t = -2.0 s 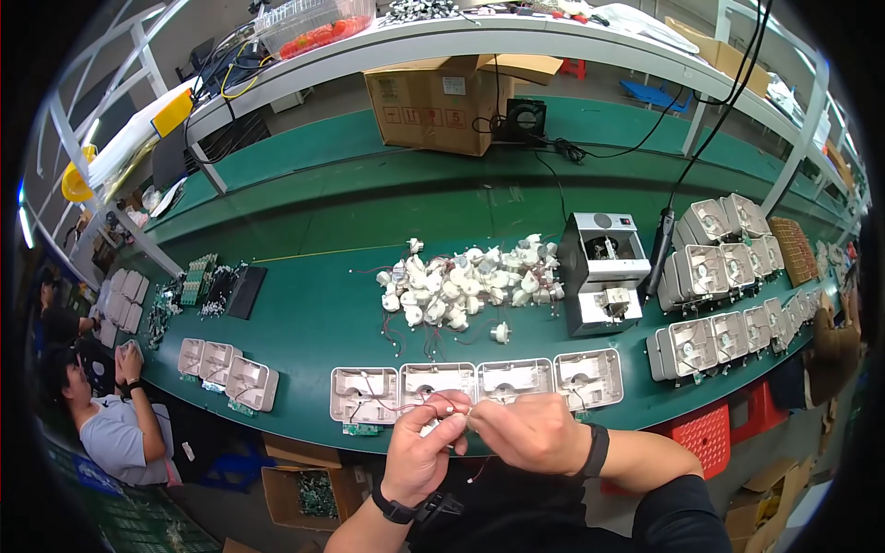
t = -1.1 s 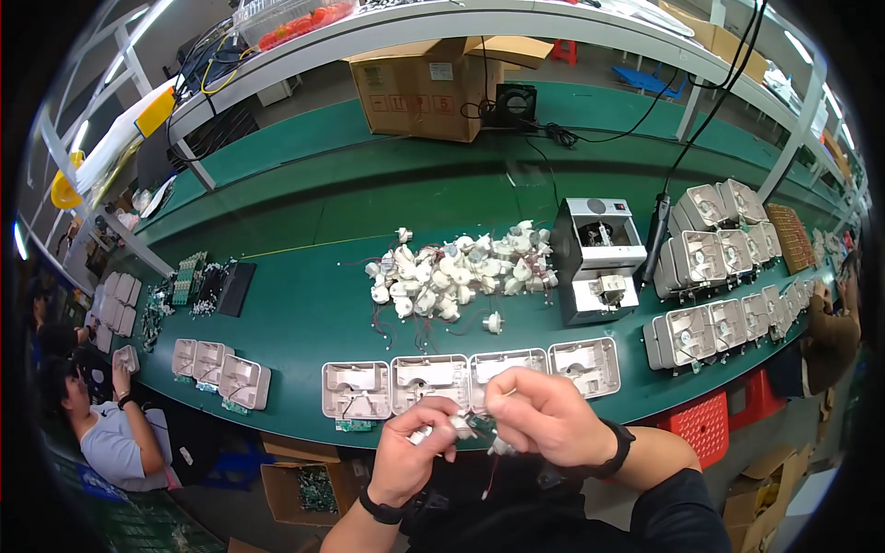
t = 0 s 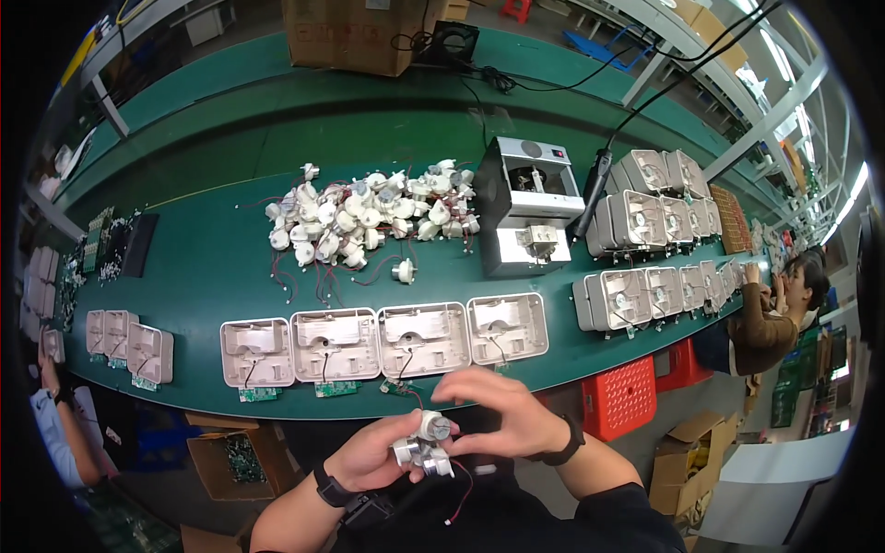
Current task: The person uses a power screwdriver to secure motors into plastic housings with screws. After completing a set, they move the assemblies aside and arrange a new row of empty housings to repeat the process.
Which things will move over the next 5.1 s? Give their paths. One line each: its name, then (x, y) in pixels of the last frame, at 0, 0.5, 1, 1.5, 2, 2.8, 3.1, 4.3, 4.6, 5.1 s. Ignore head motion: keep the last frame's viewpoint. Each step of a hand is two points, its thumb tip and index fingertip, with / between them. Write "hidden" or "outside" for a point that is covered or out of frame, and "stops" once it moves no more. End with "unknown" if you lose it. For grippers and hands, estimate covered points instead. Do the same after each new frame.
small white wired motor: hidden (447, 455) (444, 490) (454, 489) (455, 452) (479, 449) (463, 444) hidden hidden (493, 333)
small white wired motor: hidden hidden hidden hidden hidden hidden hidden (398, 416) (352, 391) (361, 414)
left hand: (410, 410)/(449, 423) (435, 444)/(448, 458) (348, 487)/(374, 486) (366, 497)/(395, 479) (419, 453)/(438, 453) (469, 462)/(478, 447) (447, 436)/(469, 439) (386, 438)/(413, 386) (337, 421)/(360, 355) (357, 434)/(363, 377)
right hand: (452, 438)/(449, 398) (450, 458)/(451, 439) (451, 469)/(444, 452) (461, 495)/(455, 485) (469, 449)/(457, 436) (482, 408)/(468, 419) (475, 419)/(463, 423) (500, 347)/(495, 333) (506, 353)/(492, 334) (371, 424)/(355, 397)

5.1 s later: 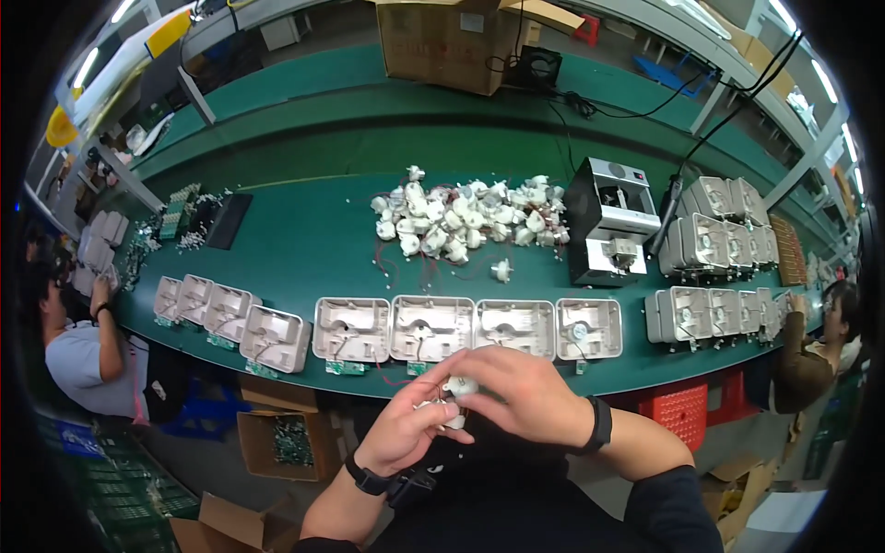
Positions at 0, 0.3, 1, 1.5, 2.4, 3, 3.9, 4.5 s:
small white wired motor: (460, 386) (471, 377) (510, 340) (504, 334) stops
small white wired motor: hidden hidden hidden (443, 418) (445, 418) (424, 389) (418, 322) (420, 330)
small white wired motor: hidden hidden hidden (419, 425) (417, 427) (403, 417) (337, 407) (365, 401)
left hand: (452, 405)/(462, 356) (459, 388)/(473, 364) (439, 401)/(459, 380) (421, 420)/(446, 376) (444, 434)/(456, 407) (427, 403)/(412, 382) (340, 405)/(344, 382) (369, 406)/(368, 372)
right hand: (470, 395)/(461, 366) (479, 393)/(480, 361) (517, 355)/(517, 335) (516, 352)/(512, 336) (455, 433)/(449, 402) (428, 401)/(429, 376) (444, 340)/(428, 330) (408, 383)/(388, 362)

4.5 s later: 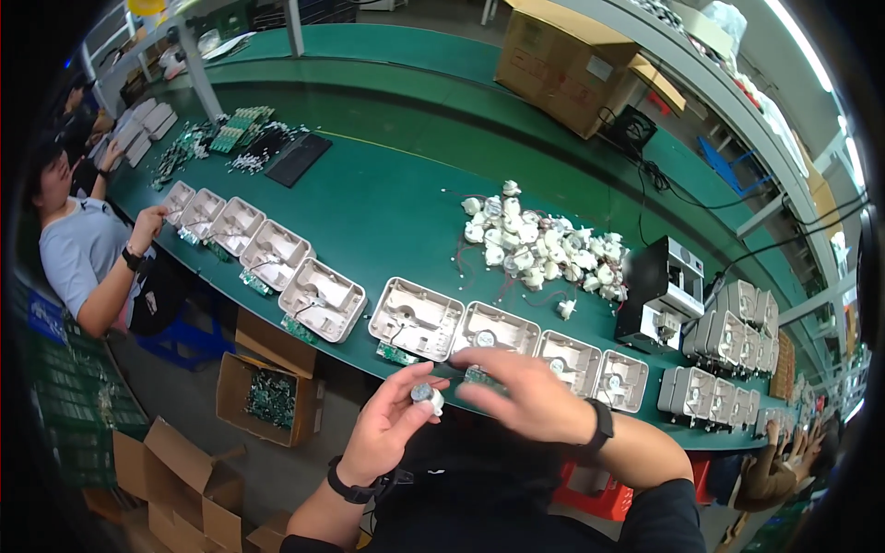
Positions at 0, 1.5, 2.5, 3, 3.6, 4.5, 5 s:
black electric screwdriver: (714, 294) (710, 317) (834, 331) (754, 353) (722, 350) (689, 378) (729, 331)
small white wired motor: (426, 398) hidden (399, 312) stops
left hand: (425, 404)/(430, 369) (391, 333)/(390, 310) (413, 328)/(417, 283) (574, 441)/(588, 417) (582, 410)/(604, 384) (576, 404)/(605, 382) (580, 411)/(592, 394)
right hand: (477, 392)/(463, 366) (715, 279)/(728, 281) (849, 322)/(853, 306) (771, 327)/(762, 322) (731, 329)/(727, 324) (690, 370)/(692, 359) (739, 312)/(736, 308)

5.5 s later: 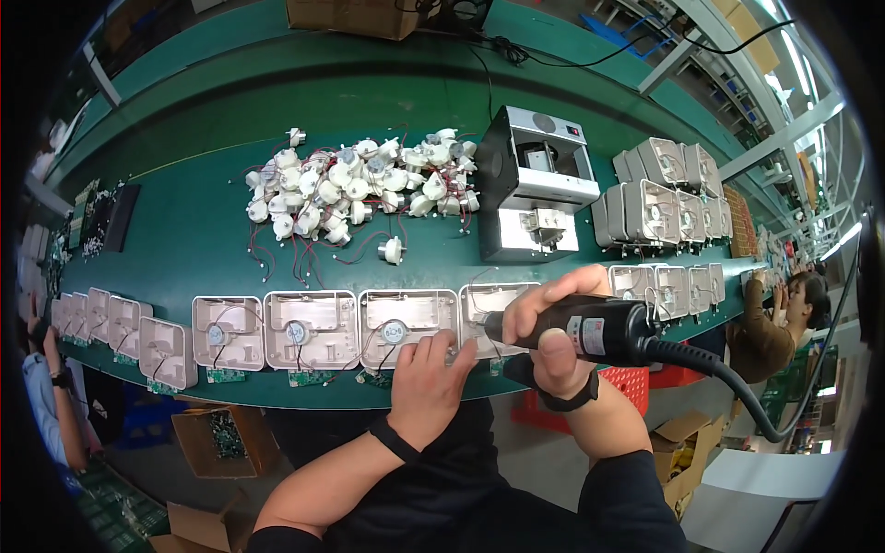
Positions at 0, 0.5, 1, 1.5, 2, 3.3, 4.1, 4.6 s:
black electric screwdriver: (567, 328) (577, 317) (650, 219) (589, 340) (547, 327) (653, 298) (490, 344) (656, 362)
beige plastic housing: (408, 326) (408, 326) (447, 322) (462, 323) (459, 320) (464, 321) (442, 322) (460, 317)
beige plastic housing: (495, 315) (495, 315) (537, 315) (549, 314) stops
small white wired motor: (481, 322) (504, 319) (525, 317) hidden hidden hidden hidden hidden
small white wired motor: (394, 332) (394, 332) (434, 327) (450, 328) stops
left hand: (466, 364)/(471, 346) (467, 363)/(470, 345) (504, 361)/(505, 340) (441, 337)/(432, 290) (441, 326)/(429, 281) (450, 345)/(411, 289) (450, 339)/(418, 285) (422, 390)/(383, 348)
right hand: (544, 346)/(556, 289) (558, 320)/(574, 276) (653, 193)/(646, 183) (579, 355)/(581, 296) (519, 339)/(534, 288) (672, 290)/(653, 253) (445, 348)/(473, 297) (695, 348)/(668, 317)

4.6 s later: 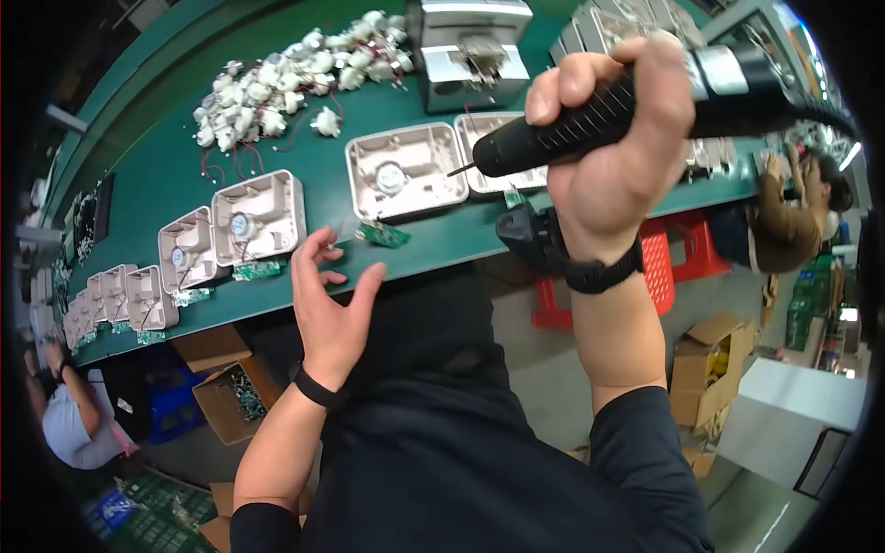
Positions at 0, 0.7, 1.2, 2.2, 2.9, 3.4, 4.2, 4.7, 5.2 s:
black electric screwdriver: (622, 111) (666, 132) outside (279, 127) (282, 175) outside (148, 150) (117, 181) (194, 179)
beige plastic housing: (187, 250) (187, 250) (188, 254) (218, 246) stops
beige plastic housing: (259, 217) (259, 217) (258, 225) (294, 206) stops
small white wired motor: (242, 225) (242, 225) (242, 233) (281, 216) stops
small white wired motor: (180, 257) (180, 257) (181, 264) (209, 255) stops
left hand: (377, 266)/(326, 224) (200, 275)/(186, 268) (227, 259)/(221, 258) (285, 258)/(264, 224) (302, 269)/(291, 227) unknown
right hand: (665, 63)/(611, 48) (707, 107)/(678, 78) outside (235, 156)/(289, 96) (251, 204)/(263, 151) outside (110, 173)/(181, 111) (65, 189)/(155, 119) (168, 216)/(207, 151)

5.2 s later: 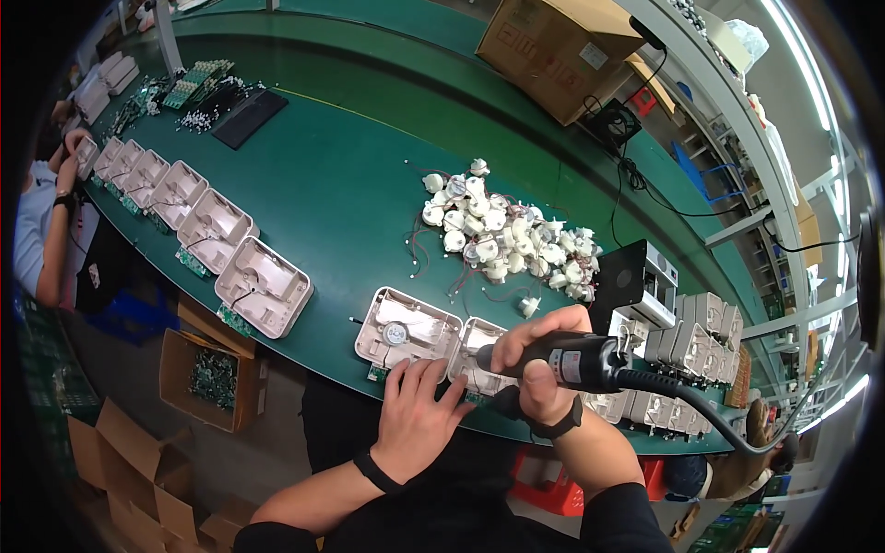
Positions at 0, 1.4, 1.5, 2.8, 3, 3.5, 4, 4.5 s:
black electric screwdriver: (553, 361) (699, 359) (674, 369) (542, 386) (558, 392) (610, 437) (596, 431) (517, 360)
left hand: (468, 406)/(459, 378) (388, 349)/(366, 314) (381, 336)/(360, 296) (405, 379)/(404, 355) (409, 379)/(408, 362) (397, 383)/(408, 382) (408, 396)/(421, 404) (392, 359)/(369, 303)
right hand: (527, 372)/(541, 324) (717, 340)/(708, 330) (705, 363)/(687, 335) (574, 444)/(541, 344) (599, 452)/(561, 352) (685, 509)/(646, 396) (672, 489)/(631, 393) (519, 397)/(519, 325)

